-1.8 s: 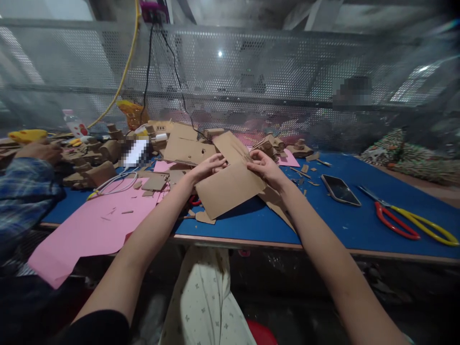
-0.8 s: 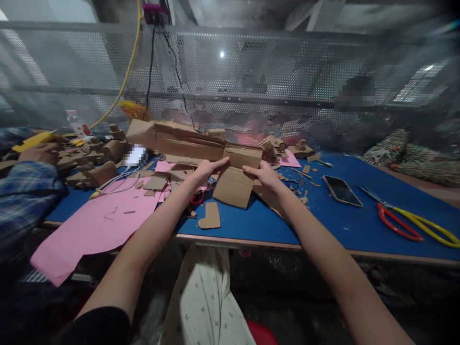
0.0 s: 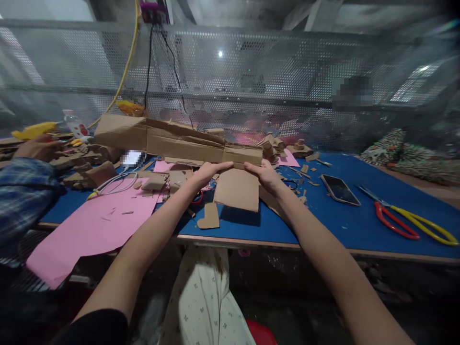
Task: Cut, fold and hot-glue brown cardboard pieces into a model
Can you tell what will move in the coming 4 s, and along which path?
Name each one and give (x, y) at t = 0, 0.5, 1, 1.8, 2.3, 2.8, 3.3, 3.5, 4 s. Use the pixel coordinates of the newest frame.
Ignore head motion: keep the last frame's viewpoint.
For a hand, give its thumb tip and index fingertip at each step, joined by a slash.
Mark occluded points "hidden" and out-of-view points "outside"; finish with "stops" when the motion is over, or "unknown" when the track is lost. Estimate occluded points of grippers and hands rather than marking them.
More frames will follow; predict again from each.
rectangular creased cardboard piece: (239, 182) (222, 163) (209, 147) (231, 183) (227, 180) (225, 183) (224, 186) (224, 185) (227, 188)
long folded cardboard strip: (160, 137) (146, 153) (134, 166) (166, 136) (148, 125) (169, 129) (174, 125) (178, 134) (188, 144)
right hand: (244, 164)/(241, 160) (250, 153)/(245, 157) (243, 170)/(241, 171) (244, 162)/(241, 159) (243, 161)/(240, 159) (240, 163)/(237, 160) (234, 168)/(231, 163) (234, 169)/(231, 164) (243, 165)/(240, 164)

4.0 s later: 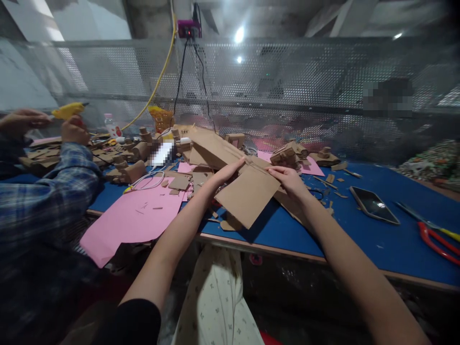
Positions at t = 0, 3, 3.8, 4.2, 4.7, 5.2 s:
rectangular creased cardboard piece: (249, 192) outside outside outside outside outside
long folded cardboard strip: (214, 148) hidden (188, 285) (187, 282) (177, 323) (160, 288)
right hand: (267, 171)/(264, 170) outside (277, 267)/(288, 277) (282, 258)/(289, 264) (287, 300)/(293, 302) unknown

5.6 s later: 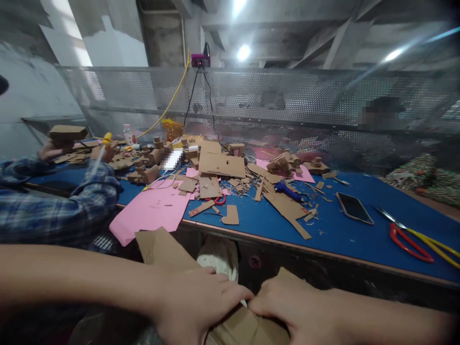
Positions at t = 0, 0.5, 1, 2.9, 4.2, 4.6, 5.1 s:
rectangular creased cardboard piece: (262, 326) (275, 336) outside (248, 200) (240, 184) (242, 186) (241, 188)
long folded cardboard strip: (169, 255) (144, 263) (112, 273) hidden (168, 173) stops

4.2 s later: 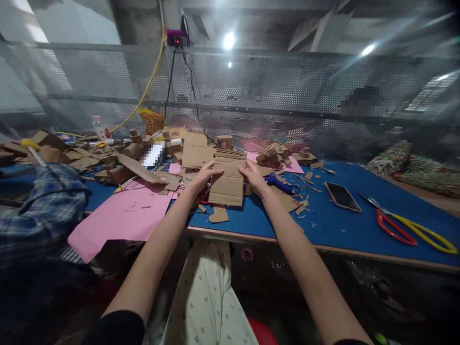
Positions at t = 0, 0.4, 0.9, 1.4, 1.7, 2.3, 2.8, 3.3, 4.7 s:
rectangular creased cardboard piece: (228, 179) (230, 182) (229, 184) (229, 185) (230, 186) (229, 187) (230, 188) stops
right hand: (238, 166)/(236, 160) (233, 173)/(235, 161) (234, 171)/(234, 167) (233, 172)/(233, 165) (235, 169)/(234, 165) (239, 170)/(239, 171) (240, 171)/(241, 170) unknown

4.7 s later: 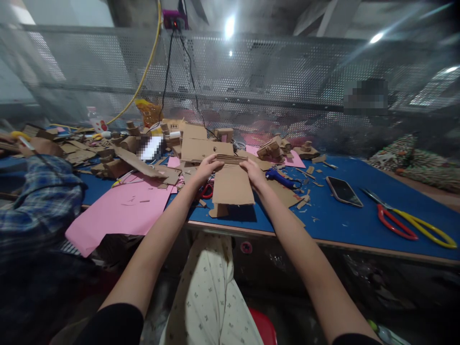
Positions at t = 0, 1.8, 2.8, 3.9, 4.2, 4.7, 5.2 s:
rectangular creased cardboard piece: (233, 181) (231, 185) (247, 186) (248, 182) stops
left hand: (225, 163)/(224, 160) (225, 163)/(226, 160) (243, 164)/(242, 161) (243, 168)/(244, 160) (242, 168)/(244, 163) (243, 167)/(244, 162) (247, 169)/(245, 166)
right hand: (240, 163)/(239, 163) (241, 161)/(239, 159) (257, 165)/(258, 164) (255, 168)/(255, 162) (257, 168)/(257, 164) (257, 168)/(257, 165) (253, 168)/(254, 165)

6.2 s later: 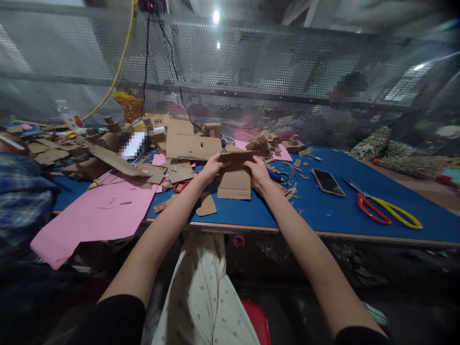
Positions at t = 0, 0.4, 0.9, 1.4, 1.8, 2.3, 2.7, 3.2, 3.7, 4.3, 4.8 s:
rectangular creased cardboard piece: (235, 175) (235, 172) (234, 174) (235, 177) (235, 174) (237, 170) (238, 167) (236, 167) (236, 172) (237, 163) (238, 170)

